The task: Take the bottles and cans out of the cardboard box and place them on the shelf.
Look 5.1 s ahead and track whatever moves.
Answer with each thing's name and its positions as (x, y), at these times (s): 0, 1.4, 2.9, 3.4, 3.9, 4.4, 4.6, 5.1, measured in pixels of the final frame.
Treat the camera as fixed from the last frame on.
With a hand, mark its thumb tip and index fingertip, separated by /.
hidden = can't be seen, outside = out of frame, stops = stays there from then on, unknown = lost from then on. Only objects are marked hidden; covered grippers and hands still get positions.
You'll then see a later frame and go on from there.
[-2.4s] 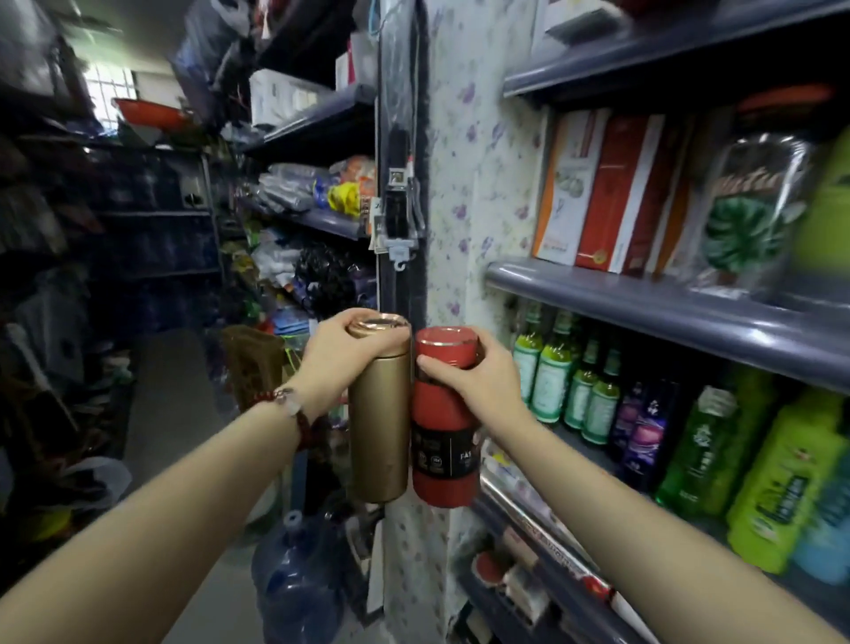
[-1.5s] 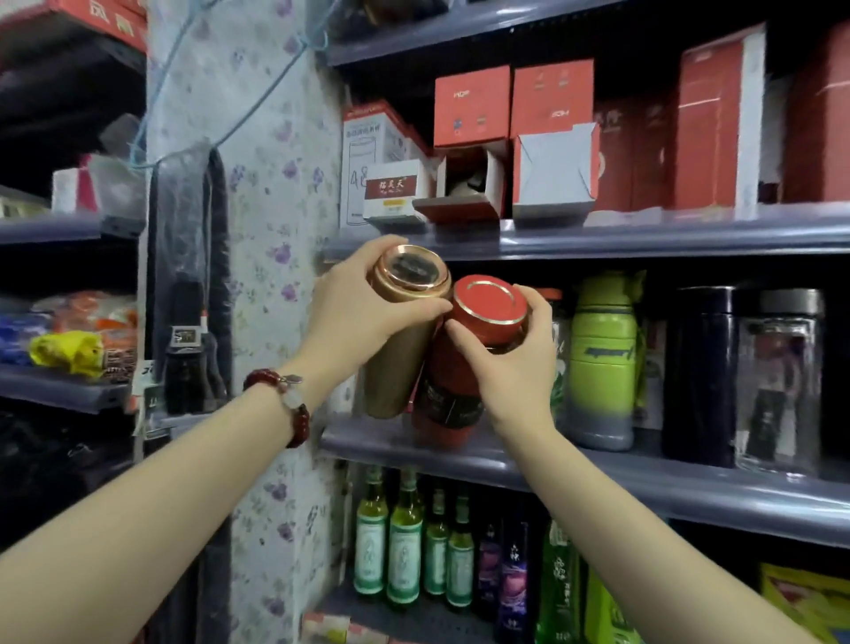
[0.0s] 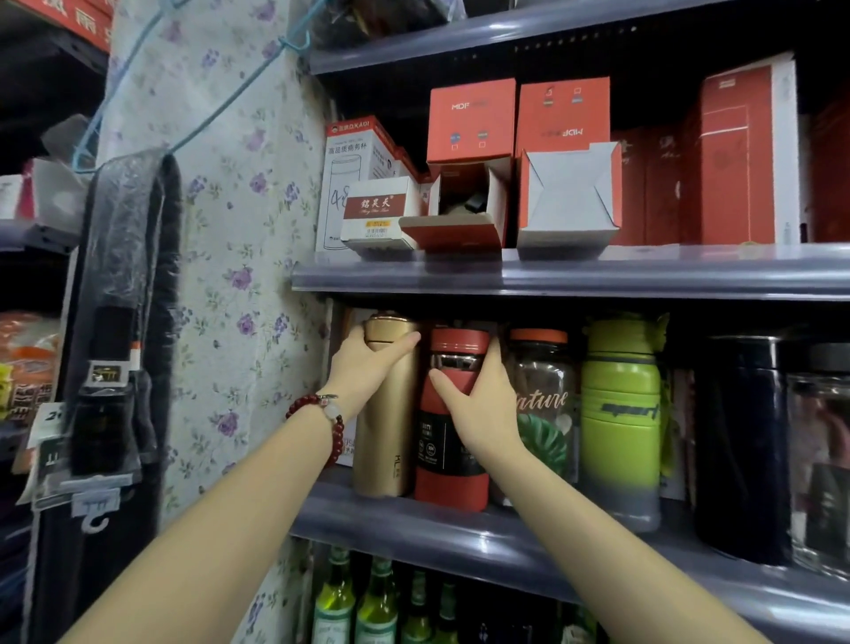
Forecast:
gold thermos: (386, 409) (379, 403) (347, 398) stops
red thermos with black label: (454, 420) (436, 412) (404, 408) stops
clear leaf-print bottle with orange lid: (542, 414) (542, 414) (542, 414) (542, 414) (527, 420) (513, 418) (506, 417) (505, 417)
lime green sport bottle: (622, 420) (622, 420) (622, 420) (622, 420) (615, 420) (598, 421) (592, 419) (590, 419)
left hand: (416, 333)/(371, 321) (383, 452)/(367, 389) (345, 475)/(334, 408) (559, 458)/(489, 381) (555, 474)/(493, 393) (551, 480)/(478, 389) (541, 480)/(475, 393) (531, 478)/(454, 389)
right hand: (431, 371)/(485, 340) (398, 448)/(481, 399) (375, 467)/(426, 425) (606, 442)/(666, 413) (581, 466)/(640, 440) (565, 465)/(622, 435) (558, 470)/(610, 434) (560, 478)/(616, 436)

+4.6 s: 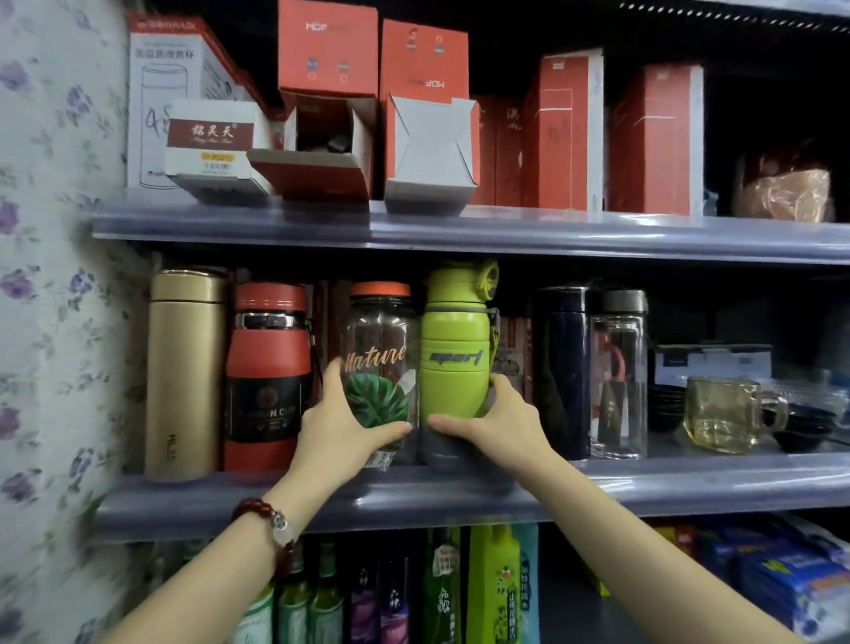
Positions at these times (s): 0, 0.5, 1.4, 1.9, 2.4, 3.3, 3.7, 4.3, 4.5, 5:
dark navy thermos: (560, 372) (560, 372) (563, 373) (564, 372) (552, 369) (535, 371) (546, 370) (553, 371) (553, 371) hidden
clear glass bottle with silver lid: (619, 374) (619, 374) (625, 376) (623, 375) (609, 378) (597, 378) (600, 378) (612, 371) (612, 371) hidden
left hand: (414, 426)/(346, 352) (405, 426)/(324, 349) (605, 408)/(523, 350) (611, 423)/(526, 351) (581, 427)/(514, 363) (552, 421)/(495, 387) (553, 418)/(505, 404) (478, 456)/(462, 437) (364, 535)/(348, 517) unknown
right hand: (428, 414)/(470, 377) (430, 421)/(475, 378) (598, 391)/(624, 358) (597, 396)/(617, 358) (591, 407)/(609, 363) (580, 409)/(597, 365) (581, 409)/(601, 379) (562, 444)/(564, 416) (455, 517)/(457, 488) outside

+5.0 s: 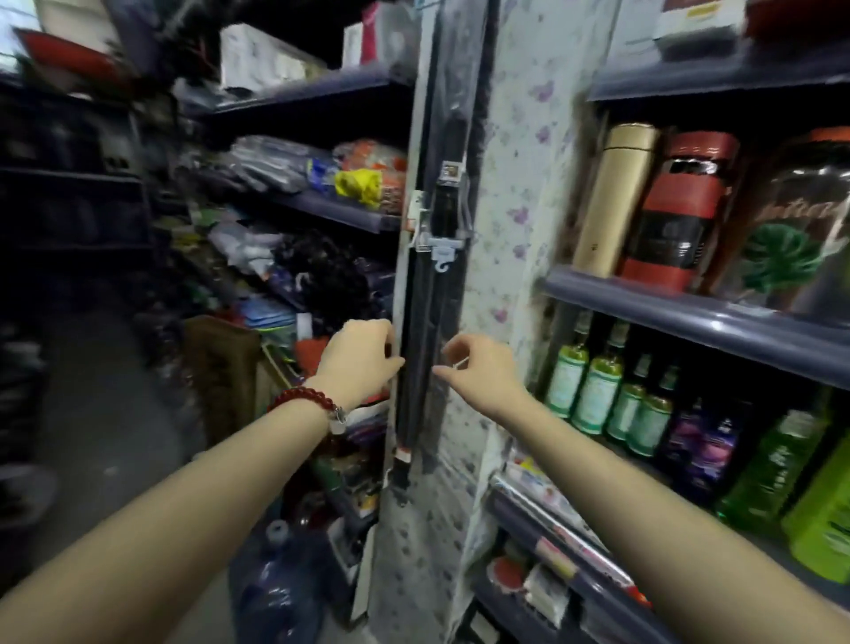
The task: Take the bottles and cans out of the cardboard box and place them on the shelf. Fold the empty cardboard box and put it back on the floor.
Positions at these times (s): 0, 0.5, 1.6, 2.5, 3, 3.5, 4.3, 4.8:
left hand: (404, 355)/(389, 344) (250, 473)/(236, 466) outside outside outside outside outside outside
right hand: (432, 368)/(443, 358) (304, 467)/(310, 453) outside outside outside outside outside outside

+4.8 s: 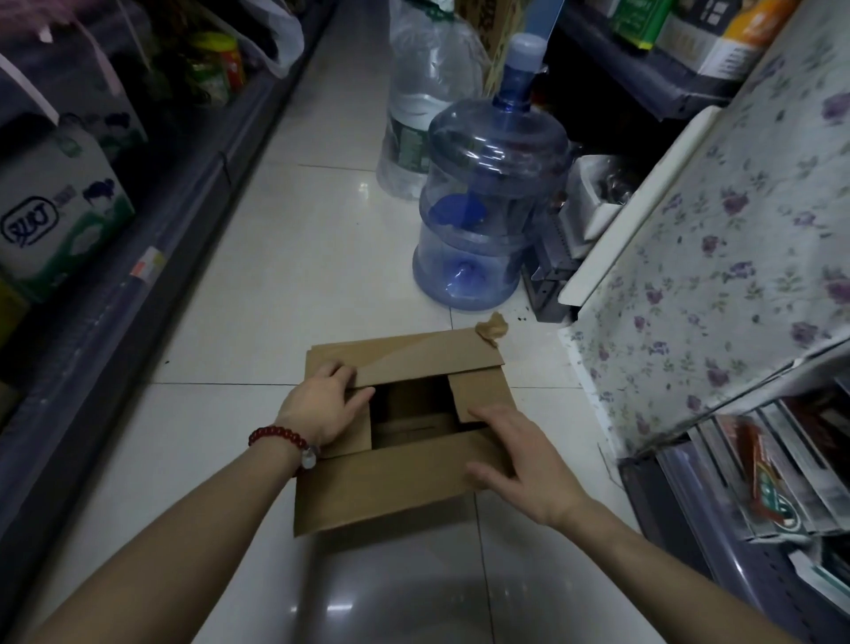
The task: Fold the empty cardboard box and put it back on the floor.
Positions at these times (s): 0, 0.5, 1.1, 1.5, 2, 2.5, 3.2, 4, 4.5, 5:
brown cardboard box: (405, 428) (403, 412) (401, 404) (406, 393) (397, 157) hidden outside outside (300, 107) (307, 144)
left hand: (372, 383)/(354, 365) (365, 370)/(355, 378) (352, 406)/(350, 379) (351, 385)/(348, 357) (263, 136)/(267, 106) unknown
right hand: (463, 462)/(467, 406) (454, 420)/(467, 364) (449, 375)/(461, 348) (456, 384)/(473, 354) (490, 172)/(522, 153) unknown

